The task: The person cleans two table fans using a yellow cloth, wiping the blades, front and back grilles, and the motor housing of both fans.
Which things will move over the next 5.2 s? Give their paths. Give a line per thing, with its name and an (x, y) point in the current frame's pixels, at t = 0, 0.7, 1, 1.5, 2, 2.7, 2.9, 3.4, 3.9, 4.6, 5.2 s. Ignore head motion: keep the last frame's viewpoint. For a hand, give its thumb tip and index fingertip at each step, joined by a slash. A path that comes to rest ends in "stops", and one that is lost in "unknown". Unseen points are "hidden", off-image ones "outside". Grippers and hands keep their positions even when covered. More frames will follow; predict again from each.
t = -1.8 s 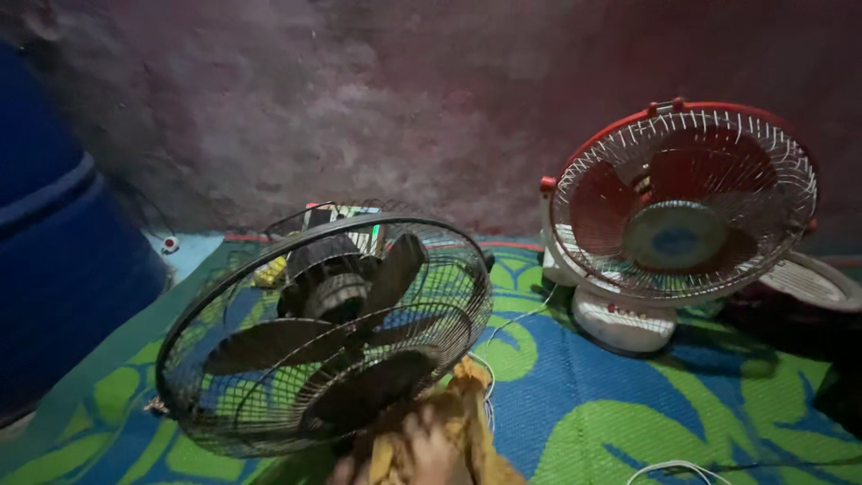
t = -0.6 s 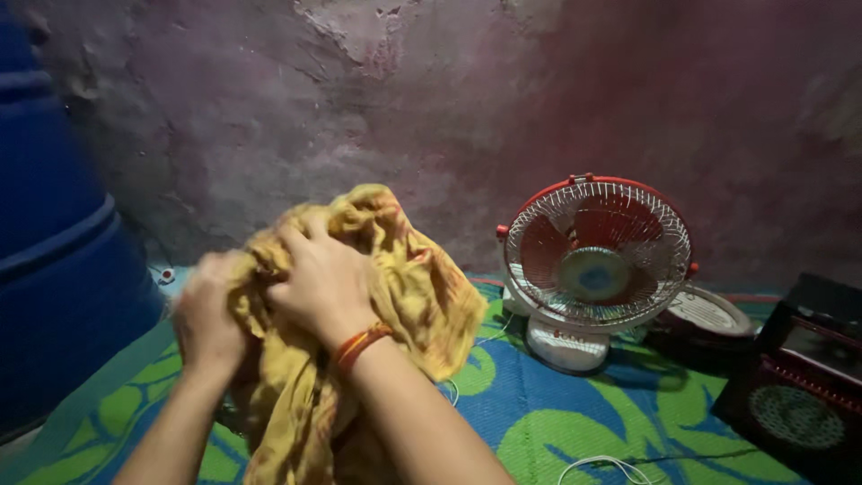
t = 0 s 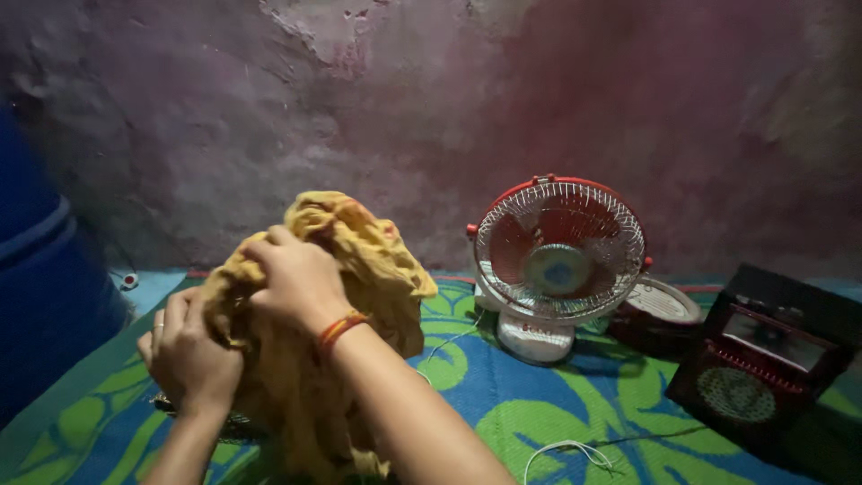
yellow cloth: (330, 296) (358, 345) (326, 367) (372, 361) (352, 302) (331, 337) (372, 317) (382, 357) (324, 357) (384, 338) (376, 335)
black table fan: (236, 411) (248, 354) (248, 354) (248, 354) (221, 395) (267, 344) stops
left hand: (221, 313)/(216, 295) (314, 382)/(300, 354) (286, 371)/(277, 339) (321, 364)/(320, 357) (252, 254)/(248, 232) (311, 317)/(315, 290) (329, 272)/(335, 251) (362, 368)/(364, 351) (215, 384)/(205, 344) (328, 346)/(329, 316) (336, 378)/(340, 348)
right hand: (258, 290)/(242, 260) (315, 378)/(314, 340) (308, 366)/(304, 326) (352, 375)/(354, 322) (296, 259)/(285, 206) (343, 318)/(342, 278) (360, 274)/(361, 232) (370, 363)/(389, 324) (217, 368)/(201, 312) (357, 352)/(377, 308) (361, 349)/(397, 307)

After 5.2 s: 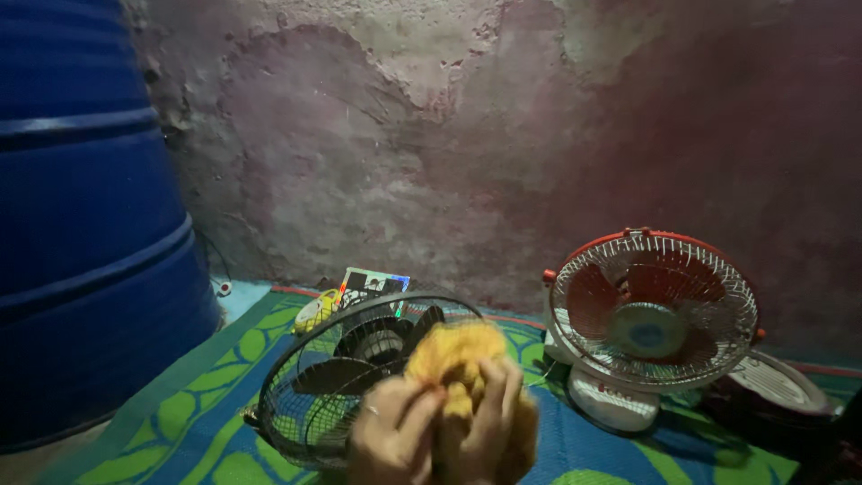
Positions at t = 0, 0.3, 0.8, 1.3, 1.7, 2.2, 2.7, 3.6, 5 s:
yellow cloth: (465, 384) (474, 429) (416, 323) (420, 351) (403, 358) (408, 346) (391, 390) (397, 385) (424, 468)
black table fan: (361, 377) (361, 377) (361, 377) (353, 436) (348, 442) (350, 452) (384, 417) (392, 428) (390, 388)
left hand: (423, 423)/(431, 393) (397, 443)/(401, 425) (330, 329)/(330, 298) (316, 347)/(300, 324) (301, 341)/(291, 325) (317, 360)/(309, 345) (296, 350)/(295, 329) (325, 356)/(307, 333) (309, 359)/(300, 338)
right hand: (447, 395)/(487, 357) (426, 451)/(438, 405) (355, 333)/(366, 281) (382, 311)/(385, 276) (368, 323)/(369, 294) (333, 350)/(353, 310) (439, 298)/(455, 261) (354, 339)/(365, 294) (487, 388)/(486, 375)

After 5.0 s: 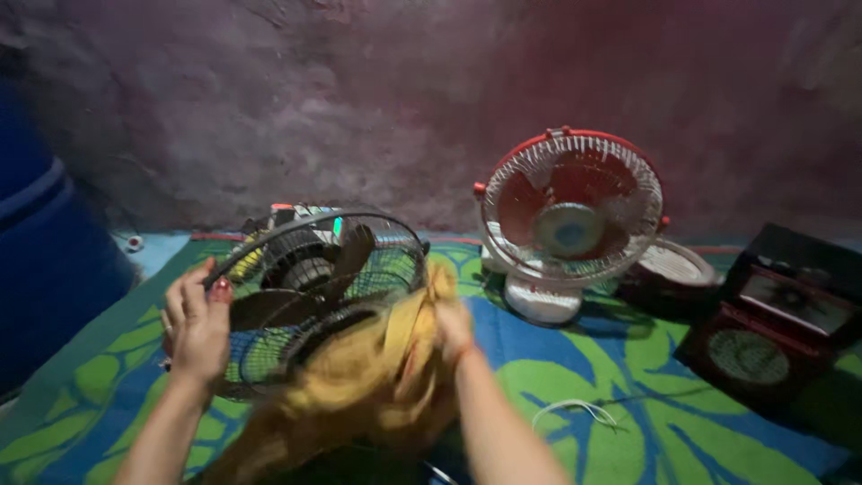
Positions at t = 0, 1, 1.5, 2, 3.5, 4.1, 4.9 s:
yellow cloth: (377, 377) (404, 399) (400, 335) (330, 416) (430, 361) (419, 391) (433, 385)
left hand: (225, 290)/(213, 270) (221, 281)/(211, 258) (226, 279)/(212, 256) (223, 286)/(208, 262) (220, 271)/(205, 250) (333, 418)/(327, 371) (354, 427)/(334, 380)
right hand: (431, 296)/(429, 285) (376, 373)/(382, 339) (433, 274)/(446, 266) (328, 385)/(313, 386) (448, 327)/(459, 309) (374, 404)/(386, 385) (348, 387)/(347, 368)

